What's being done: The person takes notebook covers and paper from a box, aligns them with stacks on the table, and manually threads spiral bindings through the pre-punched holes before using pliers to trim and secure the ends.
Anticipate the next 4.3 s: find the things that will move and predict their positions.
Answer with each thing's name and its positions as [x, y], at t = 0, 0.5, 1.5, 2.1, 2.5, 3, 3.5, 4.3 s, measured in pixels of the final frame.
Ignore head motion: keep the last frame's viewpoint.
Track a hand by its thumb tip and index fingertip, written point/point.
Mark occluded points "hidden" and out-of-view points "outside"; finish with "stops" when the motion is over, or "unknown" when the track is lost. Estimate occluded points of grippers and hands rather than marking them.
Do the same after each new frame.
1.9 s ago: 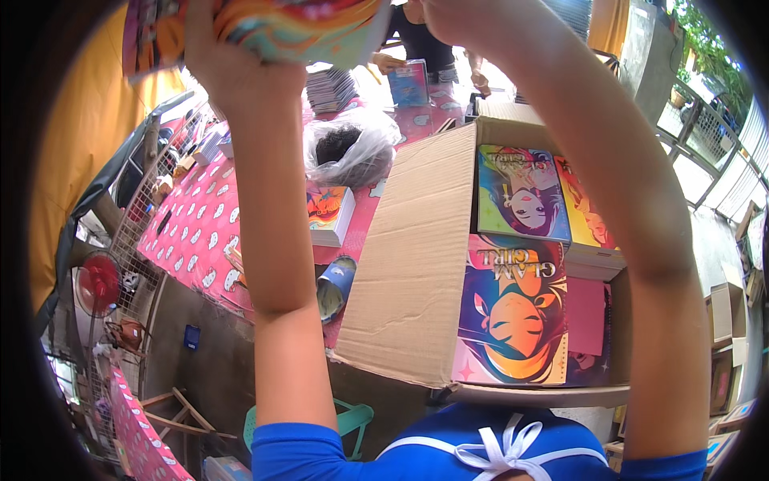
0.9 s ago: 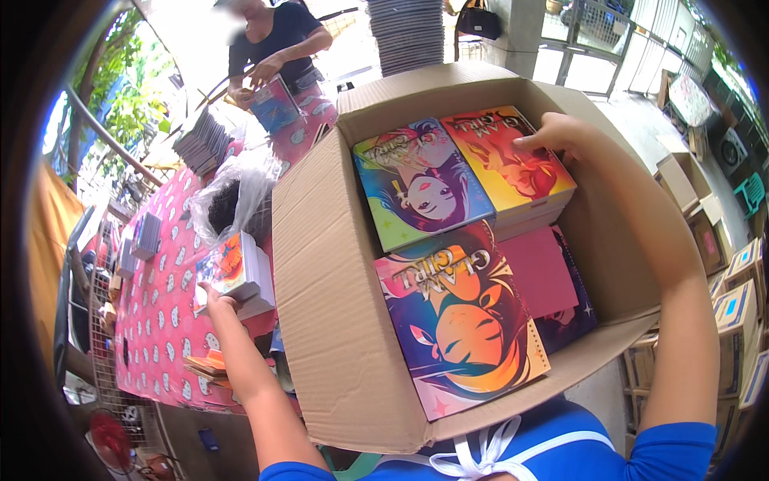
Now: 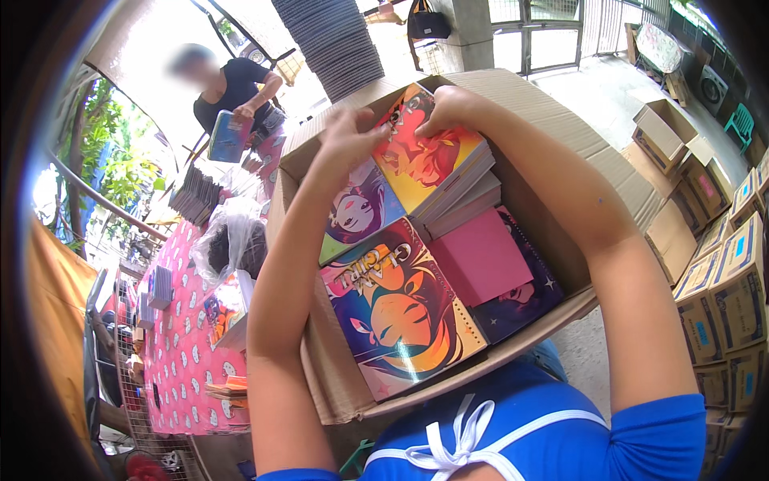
stack of unbound notebooks with red-yellow cover: [433, 150] [432, 146] [418, 150] [422, 146] [437, 145] [441, 142] [446, 64] [146, 302]
left hand: [383, 131]/[366, 115] [392, 158]/[384, 136] [376, 161]/[375, 143] [383, 158]/[382, 141] [389, 165]/[389, 150] [394, 162]/[380, 143] [341, 82]/[359, 106] [150, 314]/[154, 292]
right hand: [417, 140]/[443, 120] [437, 100]/[437, 114] [433, 101]/[423, 106] [435, 109]/[425, 107] [418, 99]/[444, 115] [427, 121]/[436, 126] [426, 35]/[419, 41] [413, 110]/[430, 107]

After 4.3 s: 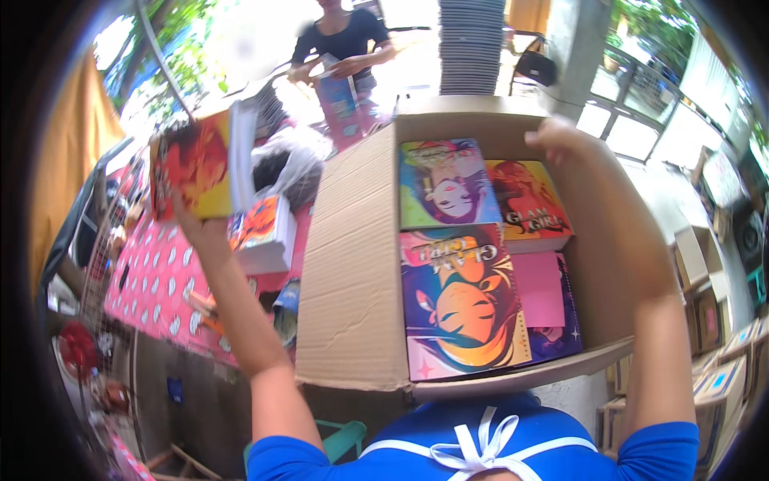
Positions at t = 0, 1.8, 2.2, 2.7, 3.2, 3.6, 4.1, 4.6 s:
stack of unbound notebooks with red-yellow cover: [202, 165] [244, 221] stops
stack of unbound notebooks with red-yellow cover: [529, 204] [531, 204] [519, 206] [527, 203] [528, 195] [525, 193] [516, 190] [519, 192]
left hand: [175, 189]/[191, 169] [219, 164]/[190, 194] [414, 52]/[398, 30] [483, 107]/[491, 90] [491, 116]/[498, 102] [490, 120]/[496, 107] [490, 135]/[500, 125] [487, 134]/[497, 124]
right hand: [531, 137]/[543, 143] [526, 209]/[547, 203] [519, 206]/[534, 203] [526, 199]/[543, 192] [525, 191]/[545, 183] [543, 140]/[537, 163] [539, 160]/[540, 165] [532, 166]/[533, 175]

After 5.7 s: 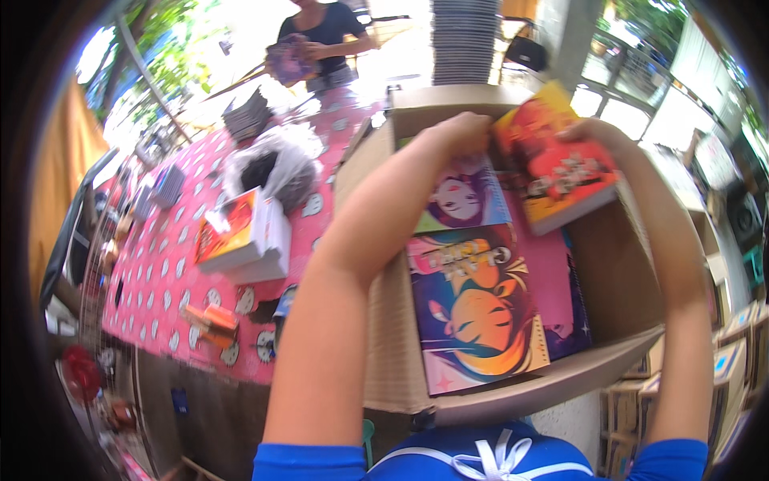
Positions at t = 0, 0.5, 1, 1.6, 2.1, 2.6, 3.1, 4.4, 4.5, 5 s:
stack of unbound notebooks with red-yellow cover: [556, 156] [738, 116] hidden [171, 218] [239, 204] [230, 205] stops
large open cardboard box: [505, 259] [505, 259] [505, 259] [505, 259] [505, 259] [505, 259] [487, 239] [458, 249] stops
blue slide sandal: [286, 307] [286, 307] [286, 307] [286, 307] [286, 307] [286, 307] [286, 307] [323, 280] [337, 279] [344, 286]
left hand: [490, 144]/[484, 136] [697, 123]/[631, 64] unknown

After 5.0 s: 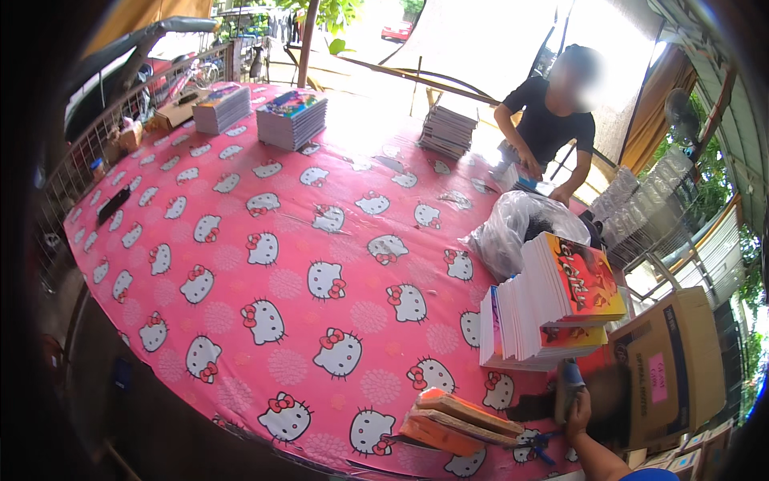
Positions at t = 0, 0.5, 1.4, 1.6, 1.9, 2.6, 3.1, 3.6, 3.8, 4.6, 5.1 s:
orange wooden binding holder: [457, 423] [457, 423] [457, 423] [457, 423] [457, 423] [457, 423] [457, 423] [481, 438] [503, 454] [470, 464] [470, 464]
red-yellow Glam Girl notebook: hidden hidden hidden hidden hidden hidden hidden [595, 282] [574, 282] [573, 479] [572, 427]
left hand: [348, 443]/[336, 446] [353, 444]/[344, 450] [337, 461]/[337, 463] [275, 446]/[253, 442] [315, 387]/[278, 374] [336, 380]/[294, 360] [379, 416]/[335, 404] [500, 444]/[515, 420] [539, 442]/[536, 413] outside [516, 478]/[517, 466]
right hand: [577, 403]/[579, 395] [579, 399]/[581, 387] [574, 380]/[578, 370] [567, 380]/[580, 365] [566, 385]/[583, 371] [556, 394]/[578, 375] [559, 402]/[585, 383] [579, 301]/[589, 281] [583, 297]/[579, 284] [622, 321]/[616, 310] [626, 371]/[635, 357]

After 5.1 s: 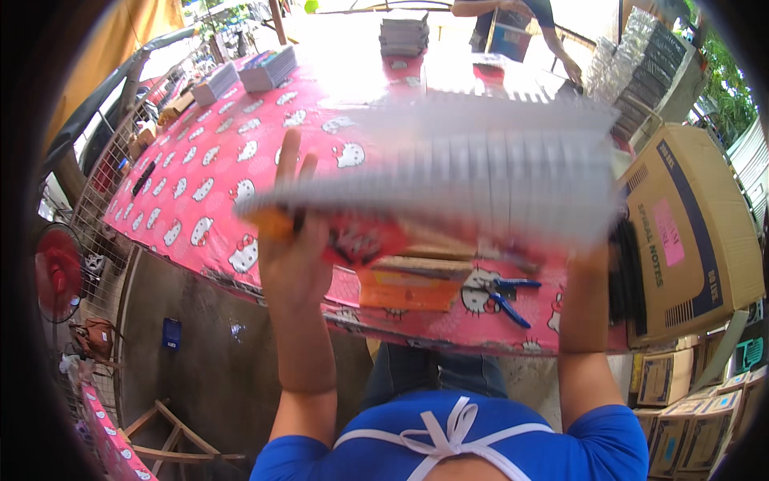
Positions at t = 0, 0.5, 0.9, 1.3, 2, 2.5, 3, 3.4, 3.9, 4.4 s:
red-yellow Glam Girl notebook: [433, 186] [458, 202] [441, 234] [414, 252] [415, 246] [412, 249] [420, 258] [422, 262] [424, 257] [427, 254]
black spiral coil: hidden hidden hidden hidden [578, 275] [519, 259] [514, 266] [512, 282] [532, 290] [522, 275]
blue slide sandal: [533, 224] [533, 224] [533, 224] [533, 224] [533, 224] [533, 224] [533, 224] [533, 224] [563, 207] [565, 216]
left hand: [312, 204]/[306, 184] [404, 208]/[384, 148] [398, 238]/[375, 183] [344, 234]/[333, 209] [484, 255]/[488, 225] [486, 261]/[487, 239] [482, 269]/[477, 250] [482, 279]/[481, 260] [471, 276]/[462, 256] [471, 274]/[461, 258]
right hand: [555, 155]/[566, 140] [507, 248]/[520, 221] [488, 272]/[496, 251] [469, 300]/[498, 247] [567, 236]/[564, 220] [516, 264]/[509, 250] [500, 269]/[509, 246] [534, 248]/[535, 242] [565, 235]/[571, 218] [536, 228]/[537, 221]

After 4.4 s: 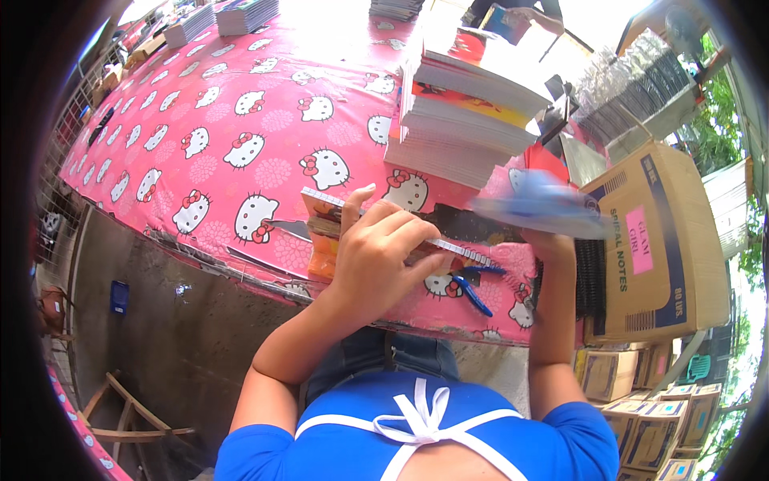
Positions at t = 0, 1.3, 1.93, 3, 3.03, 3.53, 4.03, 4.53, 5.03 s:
red-yellow Glam Girl notebook: [390, 228] [405, 228] [388, 222] [376, 202] [376, 179] [262, 194] stops
black spiral coil: [495, 263] [418, 215] [399, 215] [418, 214] [403, 212] [226, 193] stops
blue slide sandal: [541, 207] [405, 168] [430, 204] stops
blue-handled pliers: [470, 285] [470, 285] [463, 274] [461, 302] [472, 288] [503, 291] stops
red-yellow Glam Girl notebook: hidden hidden hidden hidden hidden [490, 45] [412, 129] [447, 227] [398, 231]
left hand: [441, 257]/[433, 238] [332, 200]/[328, 174] [325, 205]/[308, 183] [346, 240]/[328, 251] [321, 224]/[298, 242] [220, 187]/[191, 181] [351, 122]/[362, 125] [388, 215]/[369, 174] [335, 226]/[260, 172]
right hand: [509, 215]/[510, 207] [413, 191]/[408, 160] [456, 287]/[470, 246] [458, 306]/[446, 290] [461, 302]/[455, 283] [482, 107]/[489, 86] [417, 205]/[407, 179] [464, 248]/[464, 242] [432, 282]/[441, 242]

